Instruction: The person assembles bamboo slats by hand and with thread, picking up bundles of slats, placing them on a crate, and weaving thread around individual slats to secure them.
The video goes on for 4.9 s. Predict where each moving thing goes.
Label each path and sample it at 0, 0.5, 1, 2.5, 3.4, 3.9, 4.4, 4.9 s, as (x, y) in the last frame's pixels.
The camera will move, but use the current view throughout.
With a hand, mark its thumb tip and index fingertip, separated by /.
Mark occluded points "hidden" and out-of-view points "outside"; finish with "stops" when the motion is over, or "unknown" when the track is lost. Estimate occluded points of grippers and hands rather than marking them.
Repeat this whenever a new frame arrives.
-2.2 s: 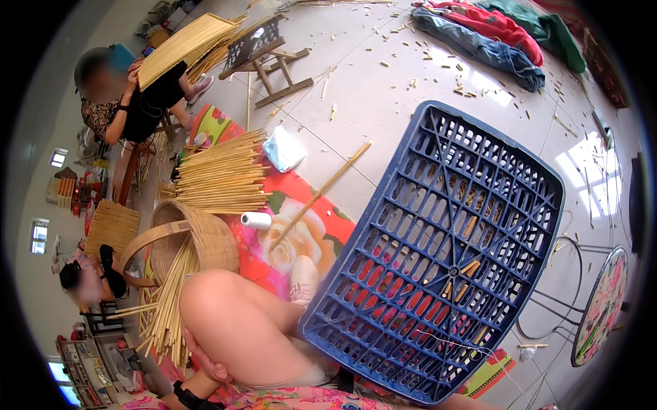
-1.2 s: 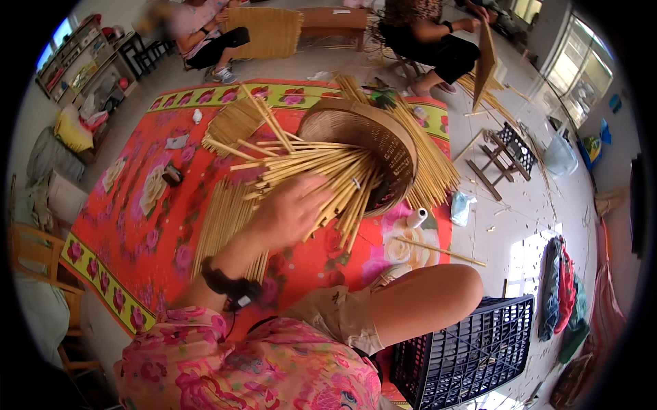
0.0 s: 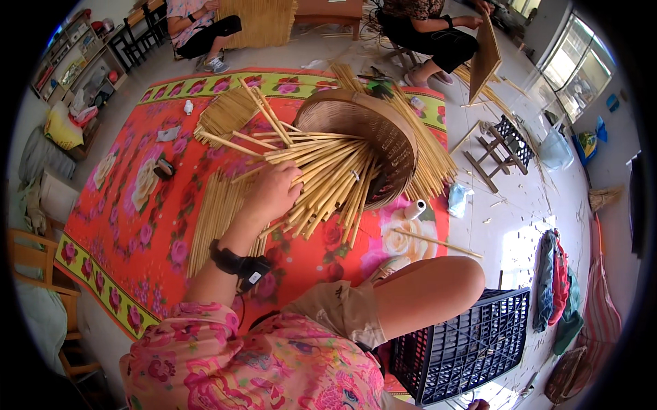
white thread with needle: hidden hidden hidden (454, 334) (439, 332) (436, 334) (430, 359) (433, 336)
left hand: (300, 184)/(298, 175) (315, 168)/(289, 127) (369, 227)/(377, 188) (378, 308)/(406, 293) (392, 315)/(420, 298) (391, 312)/(421, 297) (392, 314)/(423, 299) (388, 309)/(420, 299)

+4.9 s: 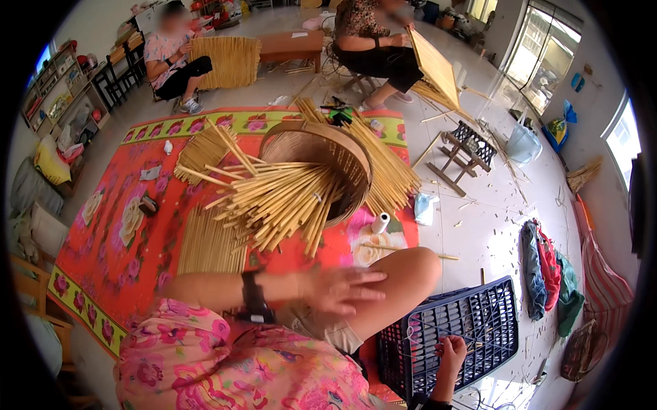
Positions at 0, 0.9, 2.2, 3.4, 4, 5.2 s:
long yellow bamboo slat: hidden hidden (307, 211) (298, 224) (296, 223) (377, 44)
left hand: (353, 311)/(381, 296) (300, 193)/(305, 189) (300, 207)/(289, 204) (296, 207)/(287, 205) (296, 233)/(304, 226) outside
right hand: (448, 338)/(449, 338) (441, 342)/(442, 343) (441, 343)/(441, 344) (441, 343)/(441, 343) (441, 342)/(441, 342) (469, 338)/(467, 338)

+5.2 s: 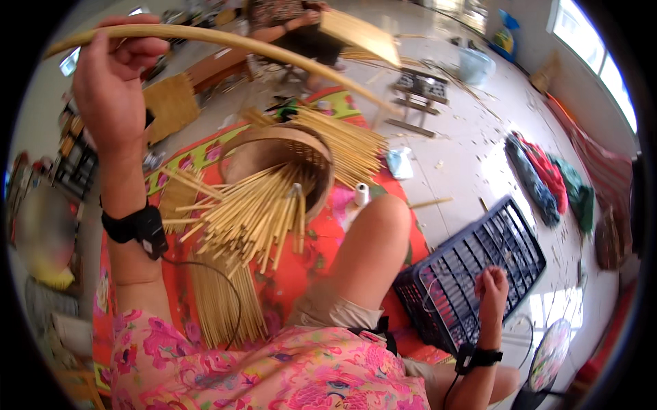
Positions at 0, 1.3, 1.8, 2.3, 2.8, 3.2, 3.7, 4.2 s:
long yellow bamboo slat: (241, 43) (479, 287) (493, 283) stops
white thread with needle: (436, 290) (491, 312) (493, 307) (508, 313) (496, 297) (493, 306) (498, 305) (500, 288)
left hand: (117, 37)/(146, 27) (461, 241)/(459, 250) (481, 310)/(478, 314) (485, 304)/(480, 313) (486, 300)/(480, 310) (485, 303)/(477, 310) (494, 298)/(489, 309) (502, 267)/(492, 273)
right hand: (486, 270)/(485, 272) (505, 356)/(507, 353) (516, 297)/(513, 298) (557, 316)/(554, 313) (533, 296)/(527, 298) (509, 295)/(510, 295) (515, 299)/(516, 300) (506, 297)/(508, 298)

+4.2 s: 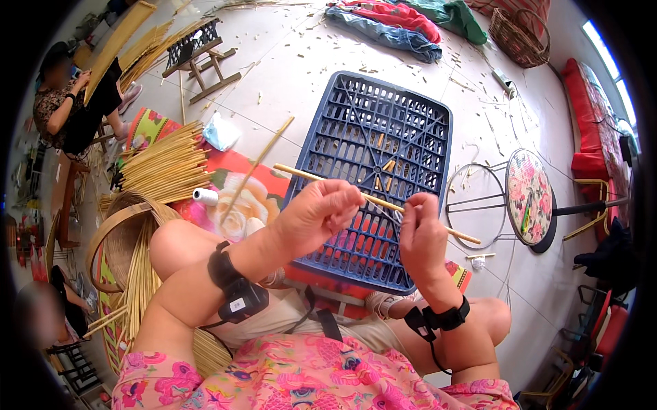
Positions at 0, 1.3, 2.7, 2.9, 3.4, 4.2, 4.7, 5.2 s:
long yellow bamboo slat: (378, 202) (390, 202) (353, 210) (355, 214) (363, 218) (363, 214) (361, 222) (348, 240)
white thread with needle: (387, 210) (372, 263) (365, 253) (364, 252) (365, 245) (365, 245) (367, 248) (395, 219)
left hand: (357, 196)/(351, 211) (377, 209)/(373, 204) (349, 216)/(348, 219) (350, 220)/(348, 222) (357, 225)/(356, 224) (357, 222)/(357, 221) (361, 226)/(358, 221) (357, 248)/(354, 241)
right hand: (411, 205)/(415, 204) (387, 262)/(387, 256) (371, 234)/(367, 232) (370, 233)/(367, 232) (371, 225)/(368, 226) (369, 218)/(367, 221) (372, 214)/(378, 215) (456, 146)/(453, 155)

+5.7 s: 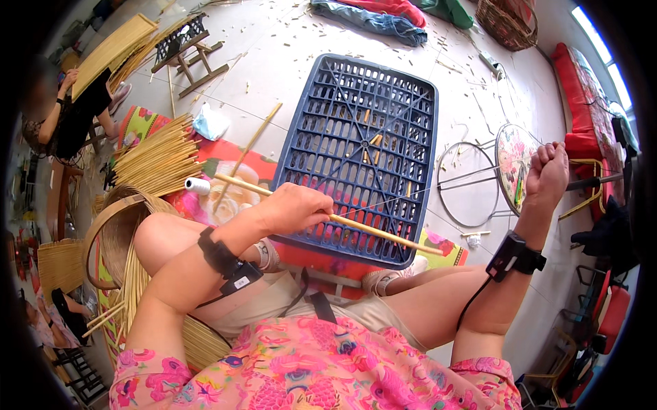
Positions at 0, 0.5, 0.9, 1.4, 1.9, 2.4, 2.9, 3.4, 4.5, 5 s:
long yellow bamboo slat: (328, 215) (326, 205) (330, 192) (334, 193) (319, 207) stops
white thread with needle: (436, 187) (373, 164) (380, 172) (412, 163) (388, 154) (389, 176) (344, 189) (278, 209) hidden hidden
left hand: (324, 217)/(323, 213) (353, 188)/(361, 154) (358, 207)/(362, 168) (342, 203)/(346, 177) (330, 162)/(328, 160) (377, 195)/(377, 163) (326, 222)/(323, 219) (54, 295)/(55, 294) (56, 326)/(58, 325) (206, 318)/(207, 311)
right hand: (558, 139)/(552, 144) (412, 139)/(400, 139) (420, 131)/(410, 132) (495, 124)/(489, 120) (567, 155)/(566, 147) (418, 152)/(402, 146) (368, 186)/(343, 179) (393, 140)/(389, 141) (456, 124)/(458, 123) (469, 149)/(473, 153)

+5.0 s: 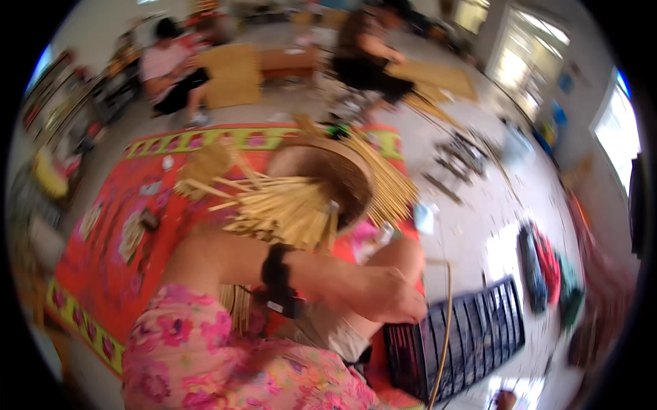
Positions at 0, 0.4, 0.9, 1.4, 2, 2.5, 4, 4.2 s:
white thread with needle: hidden (472, 356) (469, 351) (472, 341) (475, 345) (477, 338) stops
left hand: (404, 320)/(408, 318) (477, 330)/(482, 332) (487, 321)/(485, 324) (495, 309)/(493, 313) (469, 355)/(472, 348) (473, 346)/(470, 343) (475, 339)/(467, 340) (470, 348)/(461, 349)
right hand: (500, 384)/(498, 389) (489, 376)/(487, 378) (470, 373)/(473, 372) (473, 363)/(470, 368) (482, 353)/(478, 353) (478, 350)/(482, 343) (470, 351)/(469, 353) (467, 351)/(468, 352)

